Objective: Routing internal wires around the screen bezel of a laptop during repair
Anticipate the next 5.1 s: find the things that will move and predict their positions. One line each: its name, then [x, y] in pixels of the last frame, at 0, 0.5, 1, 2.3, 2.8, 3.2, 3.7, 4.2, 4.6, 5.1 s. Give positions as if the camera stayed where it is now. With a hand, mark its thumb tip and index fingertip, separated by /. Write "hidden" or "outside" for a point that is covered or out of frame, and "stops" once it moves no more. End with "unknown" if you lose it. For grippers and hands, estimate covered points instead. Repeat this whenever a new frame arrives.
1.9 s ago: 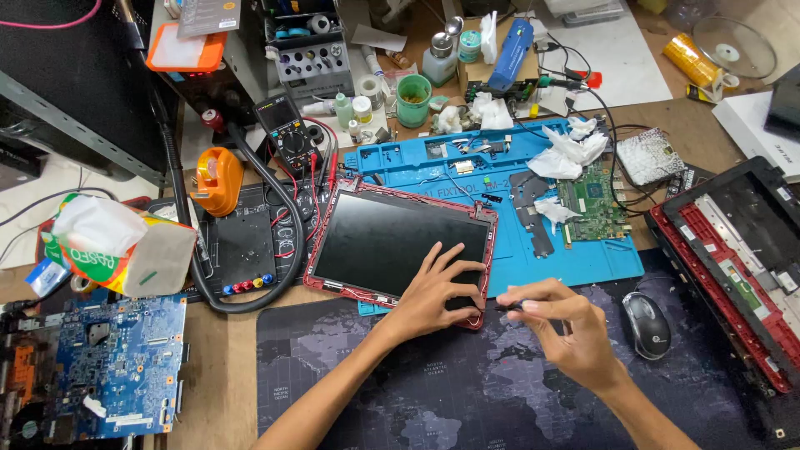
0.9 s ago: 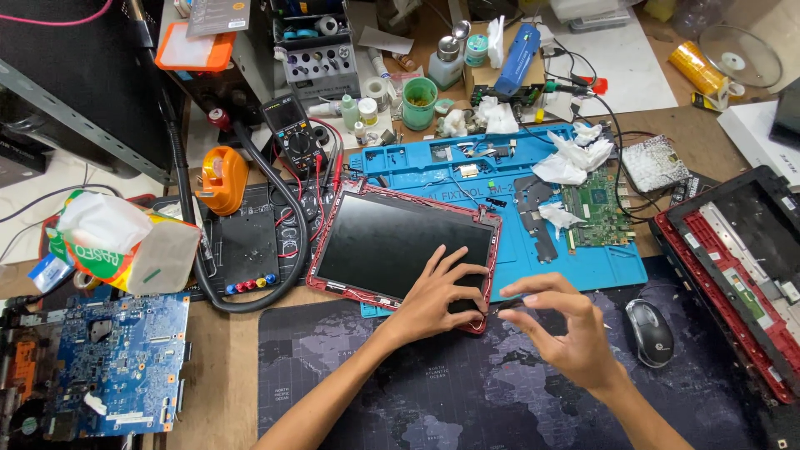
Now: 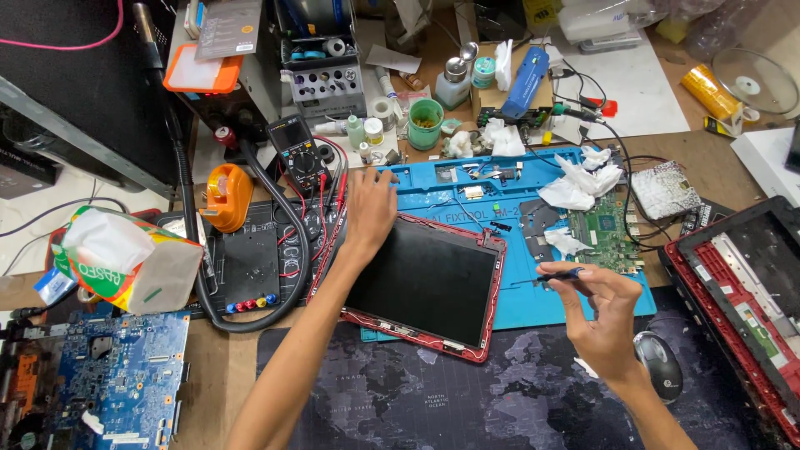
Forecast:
dark blue precision screwdriver: [554, 276] [557, 274] [557, 275] [559, 259] [534, 236] [525, 237] stops
left hand: [392, 189]/[394, 181] [385, 182]/[390, 180] [385, 178]/[394, 176] [434, 228]/[435, 229] [440, 236]/[443, 237] stops
right hand: [555, 286]/[583, 273] [561, 285]/[593, 273] [561, 283]/[593, 273] [556, 263]/[594, 237] [558, 232]/[573, 225] [548, 235]/[563, 229] [556, 236]/[572, 232] [553, 238]/[568, 234] stops

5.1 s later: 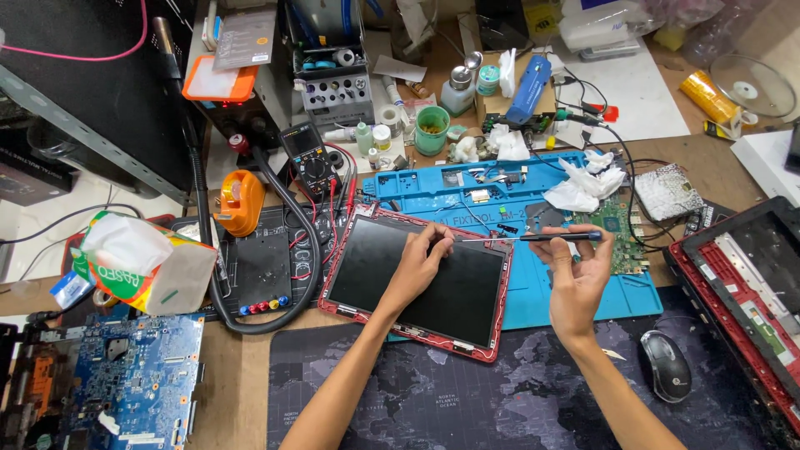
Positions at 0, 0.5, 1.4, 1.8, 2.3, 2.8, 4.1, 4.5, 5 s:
dark blue precision screwdriver: [532, 236] [530, 238] [472, 214] [369, 198] [343, 191] [328, 196] [323, 194] [321, 193] [319, 200]
left hand: [448, 242]/[452, 244] [446, 241]/[451, 243] [336, 221]/[337, 214] [346, 234]/[342, 226] stops
right hand: [560, 236]/[571, 231] [556, 234]/[571, 234] [482, 210]/[524, 191] [382, 190]/[399, 168] [351, 184]/[355, 160] [329, 191]/[330, 165] [327, 188]/[321, 165] [327, 186]/[316, 165] [313, 207]/[314, 189]

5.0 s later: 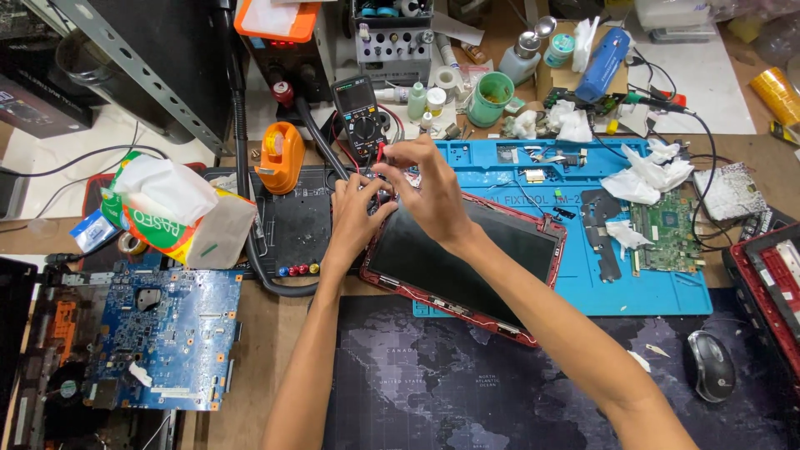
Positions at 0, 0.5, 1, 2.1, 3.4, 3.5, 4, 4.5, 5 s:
dark blue precision screwdriver: [388, 162] [395, 160] [390, 157] [406, 150] [402, 155] [402, 156] [397, 152] [391, 147] [389, 144]
right hand: [378, 170]/[387, 149] [395, 153]/[396, 133] [389, 154]/[387, 129] [413, 140]/[419, 115] [406, 148]/[408, 122] [402, 151]/[407, 124] [383, 152]/[398, 125] [380, 139]/[386, 117] [384, 137]/[384, 117]

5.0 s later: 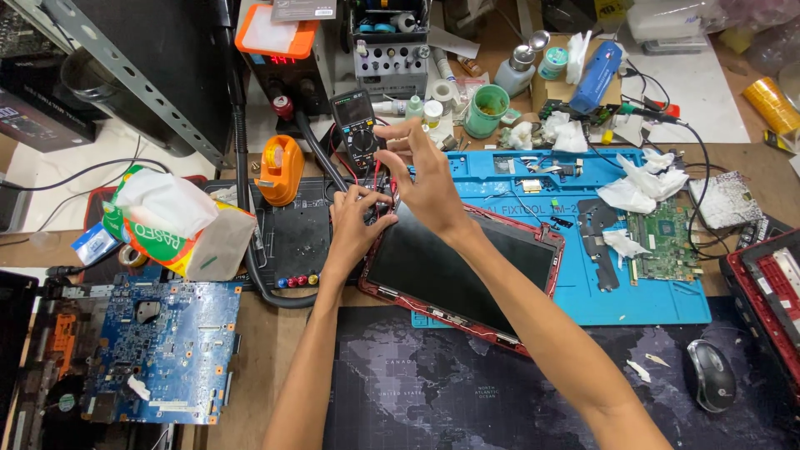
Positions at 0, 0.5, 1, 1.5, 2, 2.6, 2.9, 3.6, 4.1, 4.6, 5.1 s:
dark blue precision screwdriver: [385, 157] [384, 162] [387, 166] [374, 163] [417, 166] [554, 163] [557, 167] [570, 163] [616, 158] [577, 194] [559, 231]
left hand: [397, 219]/[391, 205] [395, 220]/[389, 207] [395, 220]/[389, 207] [395, 221]/[386, 208] [397, 218]/[393, 204] [435, 186]/[428, 187] [455, 176]/[455, 171] [463, 167]/[461, 167] [489, 177]/[489, 179] [479, 202]/[474, 204] [493, 230]/[490, 229]
right hand: [380, 151]/[380, 131] [372, 158]/[375, 141] [373, 168]/[381, 148] [367, 161]/[363, 145] [412, 171]/[427, 137] [552, 160]/[557, 140] [561, 160]/[562, 144] [571, 162]/[569, 149] [651, 150]/[647, 146] [615, 190]/[610, 185] [597, 228]/[594, 221]

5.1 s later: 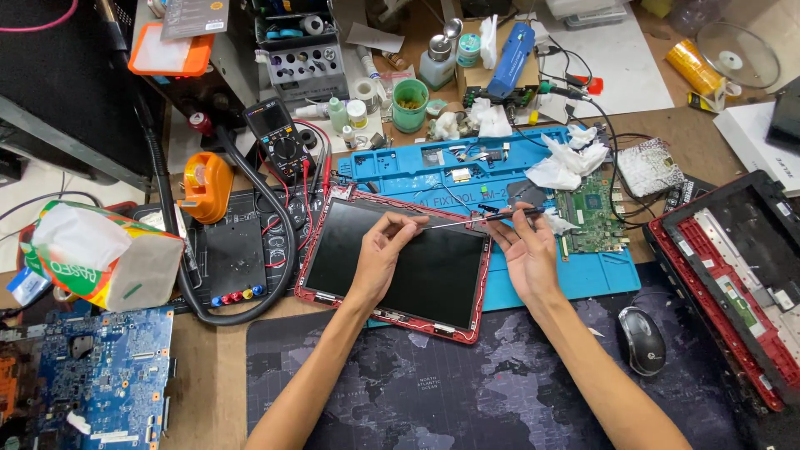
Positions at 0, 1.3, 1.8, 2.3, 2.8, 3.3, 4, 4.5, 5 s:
dark blue precision screwdriver: [488, 219] [490, 219] [489, 218] [490, 219] [485, 221] [480, 190] [316, 157] [302, 164] [292, 169]
left hand: [414, 226]/[413, 226] [415, 228]/[415, 230] [415, 227]/[415, 229] [416, 230]/[416, 232] [411, 228]/[404, 213] [386, 245]/[375, 214] [385, 247]/[373, 213] [384, 248]/[373, 217] [385, 248]/[372, 220]
right hand: [521, 212]/[520, 206] [515, 218]/[515, 210] [518, 217]/[518, 210] [517, 217]/[517, 209] [513, 217]/[514, 209] [506, 184]/[534, 168] [320, 152]/[315, 123] [307, 158]/[301, 128] [294, 164]/[278, 139]

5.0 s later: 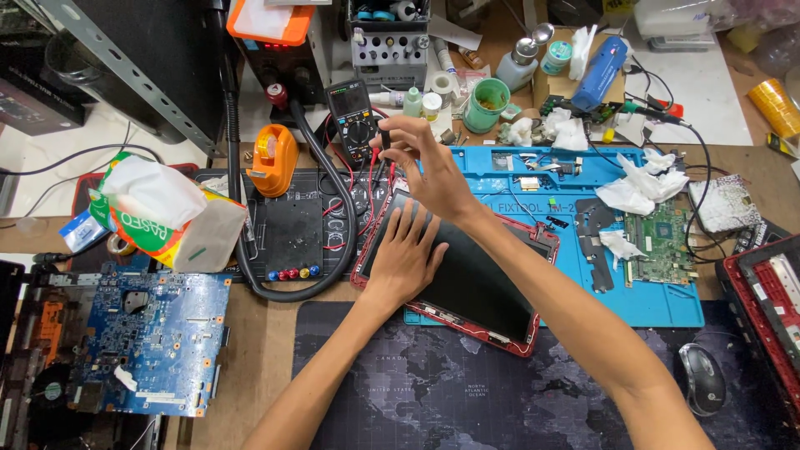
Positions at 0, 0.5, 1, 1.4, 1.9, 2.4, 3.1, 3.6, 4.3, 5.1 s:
dark blue precision screwdriver: [388, 153] [389, 150] [397, 148] [388, 142] [391, 148] [459, 154] [540, 178] [533, 180] [543, 175] [544, 175]
left hand: [449, 246]/[439, 215] [448, 246]/[439, 217] [448, 244]/[439, 211] [448, 245]/[440, 211] [447, 244]/[439, 213] [448, 245]/[442, 210] [449, 204]/[438, 195] [454, 175]/[447, 160] [448, 171]/[447, 158] [446, 176]/[445, 159]
right hand: [388, 148]/[382, 119] [382, 148]/[387, 121] [385, 144]/[403, 123] [380, 139]/[383, 121] [378, 145]/[386, 128] [461, 147]/[489, 114] [543, 174]/[576, 147] [535, 176]/[562, 147] [548, 171]/[578, 140] [546, 170]/[579, 139]

